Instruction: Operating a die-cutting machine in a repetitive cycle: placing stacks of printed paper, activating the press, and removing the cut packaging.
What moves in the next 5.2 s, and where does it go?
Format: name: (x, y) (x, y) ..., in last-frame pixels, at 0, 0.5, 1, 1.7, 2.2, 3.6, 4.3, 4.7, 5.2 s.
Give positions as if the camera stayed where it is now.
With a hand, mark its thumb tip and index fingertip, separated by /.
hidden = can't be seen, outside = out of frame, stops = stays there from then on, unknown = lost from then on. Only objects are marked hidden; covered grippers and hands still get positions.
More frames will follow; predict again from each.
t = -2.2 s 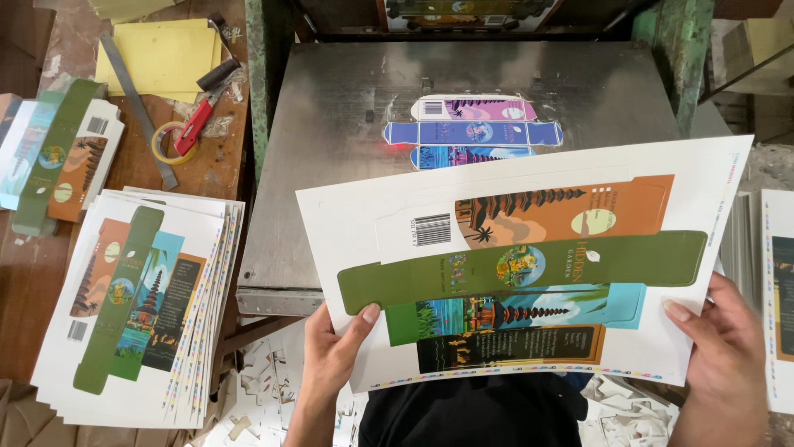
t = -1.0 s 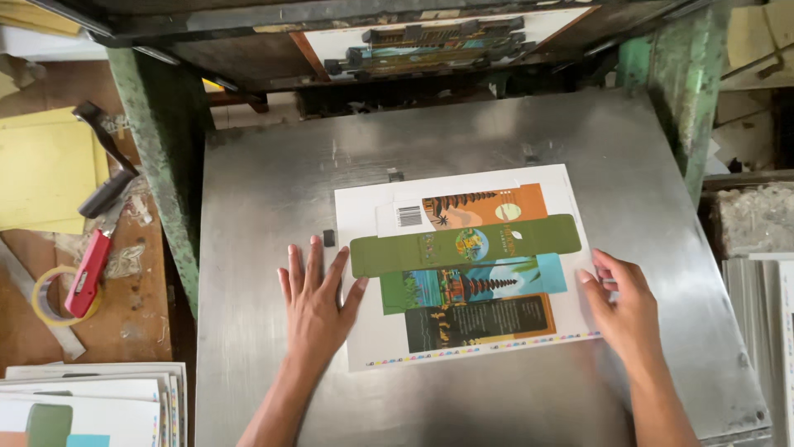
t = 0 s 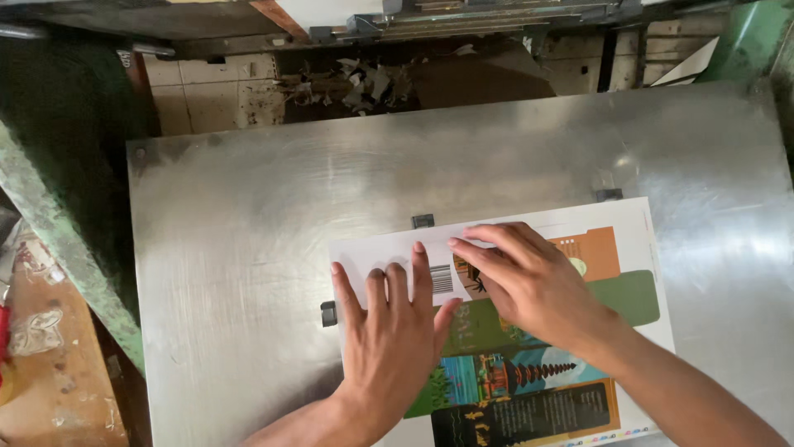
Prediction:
printed packaging sheet with green, orange and blue box design: (506, 340) (513, 324) (512, 321) (512, 318) (512, 316) stops
right hand: (486, 264)/(453, 244) (476, 240)/(442, 231) (473, 244)/(440, 232) (471, 248)/(443, 237) (469, 249)/(444, 238) (469, 243)/(443, 228) stops

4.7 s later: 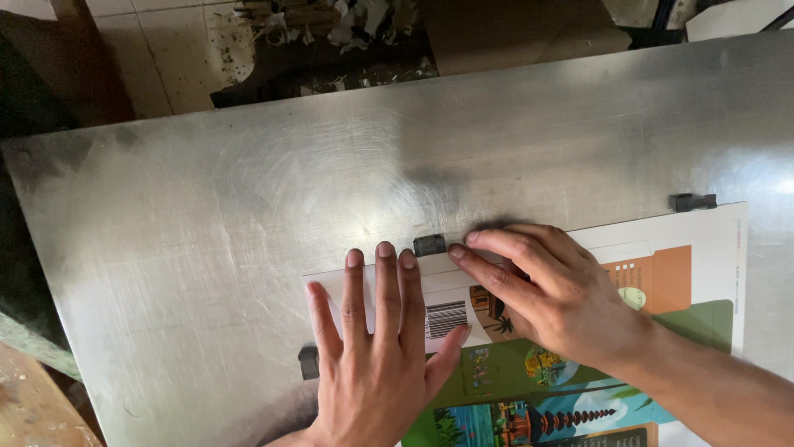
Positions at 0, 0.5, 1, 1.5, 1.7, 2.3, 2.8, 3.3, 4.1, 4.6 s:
printed packaging sheet with green, orange and blue box design: (543, 376) (544, 376) (545, 378) (543, 379) (544, 379) (542, 380) (539, 381) (538, 379) (544, 390) (551, 390)
left hand: (471, 324)/(408, 256) (471, 324)/(408, 256) (478, 321)/(405, 250) (456, 316)/(401, 244) (382, 263)/(359, 186) (389, 265)/(357, 176) (394, 265)/(357, 175) (397, 265)/(359, 173) (379, 252)/(410, 222) (401, 224)/(401, 233)
right hand: (488, 270)/(456, 249) (487, 272)/(457, 251) (492, 261)/(462, 235) (490, 262)/(463, 238) (493, 259)/(461, 237) (503, 254)/(462, 251) (459, 275)/(461, 244) stops

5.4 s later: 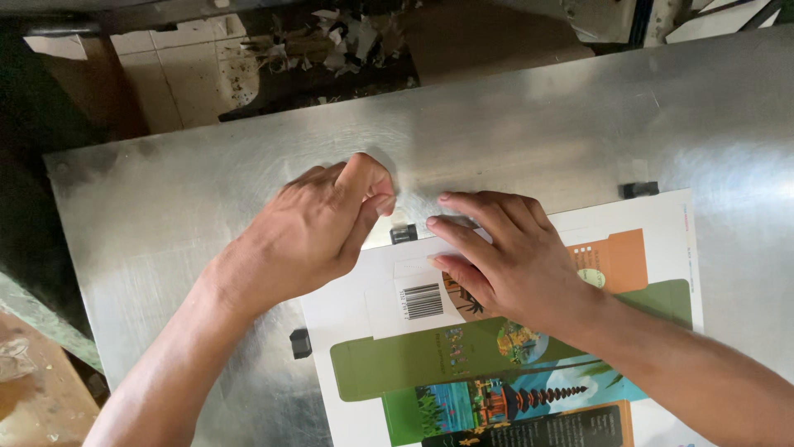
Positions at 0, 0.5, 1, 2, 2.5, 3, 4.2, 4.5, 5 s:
printed packaging sheet with green, orange and blue box design: (516, 353) (514, 350) (521, 349) (521, 348) (517, 345) (506, 344) (489, 336) (486, 332) (484, 326)
left hand: (377, 201)/(372, 200) (395, 212)/(388, 211) (400, 269)/(410, 257) (412, 298)/(419, 285) (411, 296)/(421, 282) (417, 293)/(416, 289) (408, 289)/(412, 290) stops
right hand: (435, 254)/(437, 226) (434, 254)/(436, 225) (436, 252)/(438, 223) (438, 254)/(438, 234) (442, 253)/(436, 233) (452, 242)/(421, 232) (405, 238)/(413, 231) (400, 234)/(411, 227) (419, 226)/(416, 225)

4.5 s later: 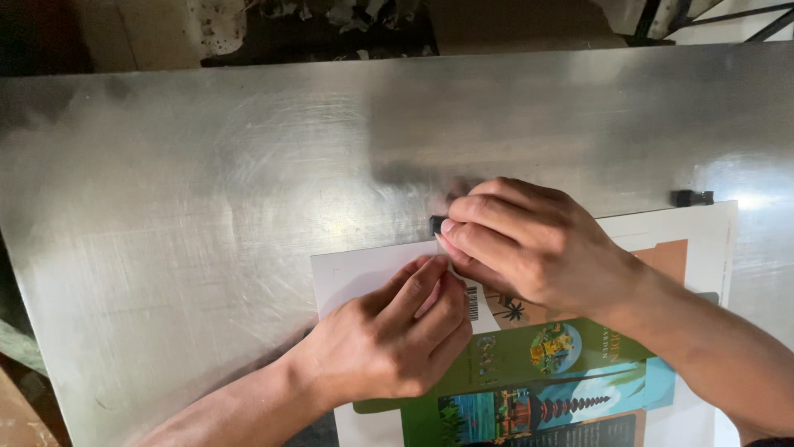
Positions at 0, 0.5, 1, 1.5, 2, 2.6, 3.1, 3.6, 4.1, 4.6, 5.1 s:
printed packaging sheet with green, orange and blue box design: (547, 361) (545, 356) (546, 357) (547, 362) (556, 363) (558, 365) (560, 364) (553, 359) (557, 362) (555, 365) (566, 379)
left hand: (446, 302)/(451, 300) (452, 305)/(453, 300) (454, 310)/(452, 303) (453, 307)/(453, 298) (463, 309)/(455, 299) (459, 310)/(451, 304) (459, 312)/(456, 299) (452, 310)/(457, 295) (459, 305)/(454, 297) (458, 309)/(458, 295) (441, 268)/(455, 265)
right hand: (440, 238)/(455, 230) (465, 231)/(461, 229) (464, 236)/(444, 224) (453, 232)/(451, 229) (463, 237)/(450, 231) (490, 209)/(457, 231) (455, 247)/(455, 231) (443, 239)/(453, 227) (461, 225)/(458, 228) (506, 204)/(456, 233) (488, 242)/(484, 227)

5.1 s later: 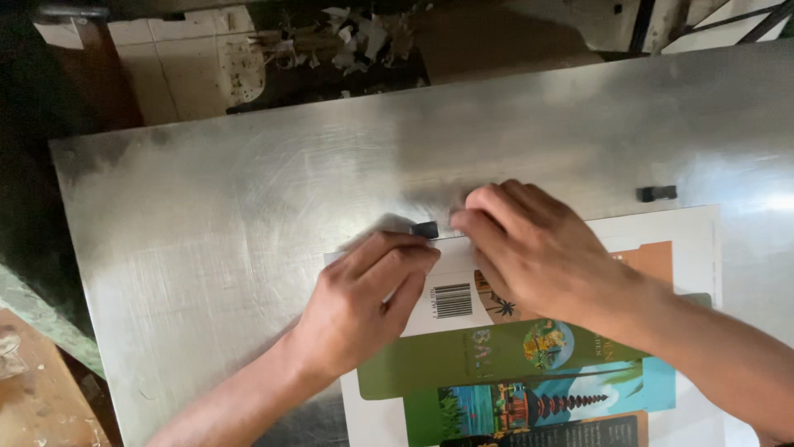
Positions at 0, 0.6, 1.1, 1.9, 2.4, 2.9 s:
printed packaging sheet with green, orange and blue box design: (540, 355) (535, 380) (522, 370) (512, 358) (509, 364) (527, 360)
left hand: (422, 260)/(434, 257) (426, 233)/(434, 237) (420, 251)/(434, 260) (419, 242)/(425, 252) (422, 224)/(426, 226) (425, 210)/(433, 196)
right hand: (471, 241)/(464, 227) (473, 295)/(436, 263) (455, 280)/(446, 267) (449, 290)/(444, 265) (490, 308)/(469, 274) (521, 320)/(506, 286)

